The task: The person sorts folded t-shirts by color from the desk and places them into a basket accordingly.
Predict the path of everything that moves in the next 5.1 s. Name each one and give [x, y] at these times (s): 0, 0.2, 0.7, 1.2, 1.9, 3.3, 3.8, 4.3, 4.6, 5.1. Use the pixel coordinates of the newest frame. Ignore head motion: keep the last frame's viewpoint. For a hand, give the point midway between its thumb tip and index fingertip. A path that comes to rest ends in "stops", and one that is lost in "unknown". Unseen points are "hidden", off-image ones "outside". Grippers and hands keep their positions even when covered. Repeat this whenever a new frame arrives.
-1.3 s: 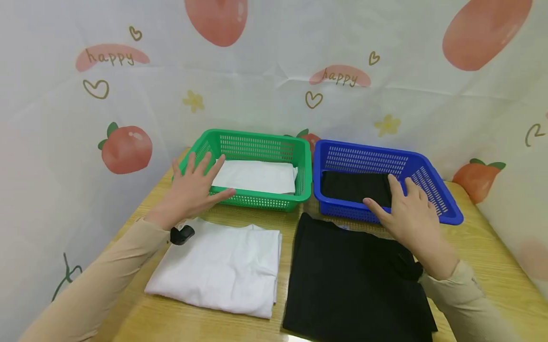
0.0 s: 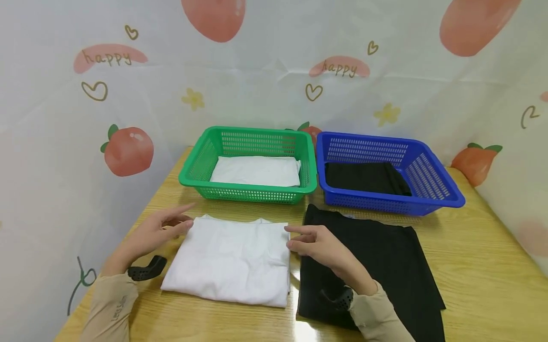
folded white t-shirt: [232, 260] [232, 260] [232, 260] [237, 253] [247, 178] [257, 169] stops
left hand: [190, 216] [188, 223] [198, 244] [202, 233] [206, 163] [263, 172] [301, 232] [310, 242] [314, 242] [318, 245]
right hand: [284, 238] [282, 242] [274, 248] [277, 243] [293, 164] [350, 171] [414, 228] [437, 248] [432, 255] [416, 254]

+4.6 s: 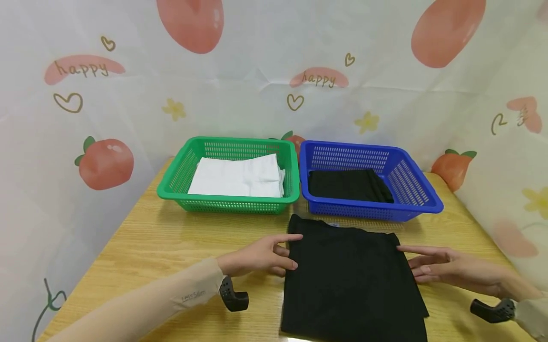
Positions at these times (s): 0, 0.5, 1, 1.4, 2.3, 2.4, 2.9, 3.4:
folded black t-shirt: [350, 282] [351, 281] [353, 281] [354, 282] [347, 267] [350, 261] [377, 194] [378, 172]
left hand: [297, 252] [302, 254] [301, 256] [300, 258] [294, 241] [293, 235] [316, 169] [328, 146]
right hand: [414, 260] [399, 259] [397, 257] [395, 257] [397, 241] [404, 235] [429, 164] [420, 148]

